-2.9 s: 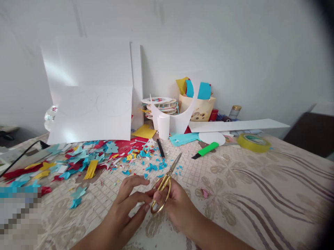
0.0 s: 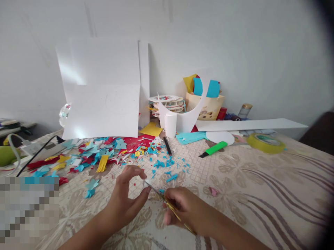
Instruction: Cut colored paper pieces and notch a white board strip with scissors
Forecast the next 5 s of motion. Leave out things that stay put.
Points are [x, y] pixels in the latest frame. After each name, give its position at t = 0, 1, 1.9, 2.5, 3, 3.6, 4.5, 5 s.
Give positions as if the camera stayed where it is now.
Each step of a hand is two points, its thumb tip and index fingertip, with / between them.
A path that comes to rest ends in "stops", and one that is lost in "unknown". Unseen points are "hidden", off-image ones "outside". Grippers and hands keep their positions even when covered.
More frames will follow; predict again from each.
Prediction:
gold-handled scissors: [166, 201] [168, 202] [166, 197] [167, 198] [171, 194] [173, 196] [173, 203] [172, 203]
left hand: [144, 187]/[141, 173] [147, 189]/[140, 157] [146, 183]/[154, 182] [149, 184]/[152, 183] [140, 192]/[145, 189] [142, 180]/[144, 179] [147, 187]/[147, 188] [147, 186]/[146, 185]
right hand: [162, 220]/[171, 216] [161, 213]/[170, 223] [160, 213]/[175, 208] [162, 214]/[175, 208] [165, 208]/[181, 205] [170, 209]/[178, 212] [170, 222]/[180, 216] [167, 220]/[174, 221]

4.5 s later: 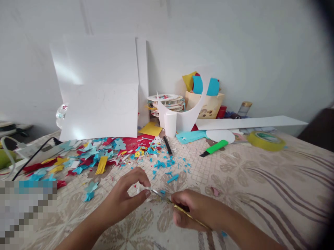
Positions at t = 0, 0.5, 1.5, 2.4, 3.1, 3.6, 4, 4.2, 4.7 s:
left hand: [148, 190]/[148, 191] [147, 189]/[147, 188] [150, 192]/[155, 193] [148, 192]/[157, 190] [150, 190]/[153, 189] [150, 189]/[152, 189] [149, 193]/[154, 194] [150, 192]/[155, 193] [151, 190]/[153, 191]
right hand: [172, 225]/[182, 218] [169, 223]/[176, 223] [177, 223]/[183, 223] [176, 218]/[173, 225] [171, 222]/[172, 226] [169, 222]/[183, 222] [171, 224]/[185, 222] [172, 221]/[185, 223] [169, 224]/[178, 228]

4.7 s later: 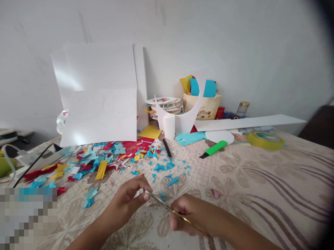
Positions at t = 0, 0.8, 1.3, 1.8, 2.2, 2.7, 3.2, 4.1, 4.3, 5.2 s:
small white paper piece: [147, 192] [148, 189] [147, 187] [144, 183] [144, 187] [142, 181] [141, 182] [142, 181] [142, 180] [144, 185]
left hand: [150, 194]/[152, 195] [150, 190]/[152, 190] [148, 188]/[150, 190] [145, 186]/[150, 185] [145, 188]/[146, 189] [147, 182]/[149, 182] [144, 185]/[143, 201] [140, 183]/[152, 173] [141, 182]/[151, 171] [145, 185]/[147, 184]
right hand: [169, 228]/[178, 233] [166, 223]/[176, 230] [171, 213]/[188, 226] [171, 219]/[184, 230] [163, 217]/[184, 227] [167, 217]/[183, 226] [175, 211]/[184, 226] [173, 213]/[184, 228] stops

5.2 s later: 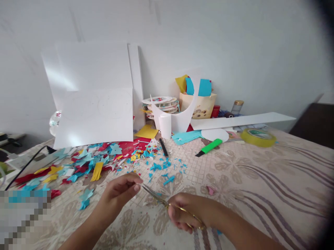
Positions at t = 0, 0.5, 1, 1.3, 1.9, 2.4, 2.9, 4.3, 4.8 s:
left hand: [139, 185]/[142, 183] [140, 185]/[140, 175] [141, 188]/[142, 168] [140, 188]/[141, 165] [139, 188]/[148, 178] [140, 188]/[144, 185] [140, 189]/[146, 185] [142, 185]/[141, 187] [142, 186]/[143, 187]
right hand: [167, 210]/[179, 225] [166, 215]/[180, 228] [163, 216]/[179, 228] [165, 214]/[179, 228] [164, 222]/[166, 227] [165, 212]/[176, 227] [169, 213]/[182, 226] [167, 217]/[172, 223] unknown

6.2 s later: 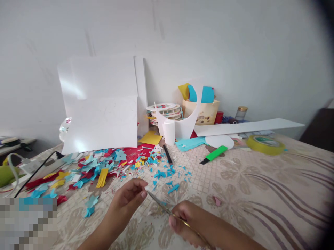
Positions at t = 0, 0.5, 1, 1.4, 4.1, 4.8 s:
left hand: [148, 191]/[147, 187] [150, 195]/[147, 194] [149, 198]/[152, 193] [149, 195]/[152, 192] [146, 190]/[150, 180] [147, 188]/[147, 190]

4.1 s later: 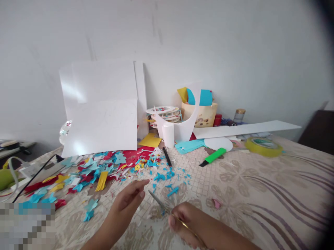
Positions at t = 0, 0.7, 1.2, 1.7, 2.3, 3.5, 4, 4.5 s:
small white paper piece: hidden [145, 193] [147, 195] [148, 200] [147, 199] [144, 196] [146, 198] [149, 199]
left hand: [145, 193]/[149, 182] [146, 191]/[147, 193] [146, 193]/[148, 196] [149, 200]/[149, 198] [149, 199]/[147, 201] [145, 196]/[149, 198] [147, 199]/[147, 187] [152, 199]/[150, 200]

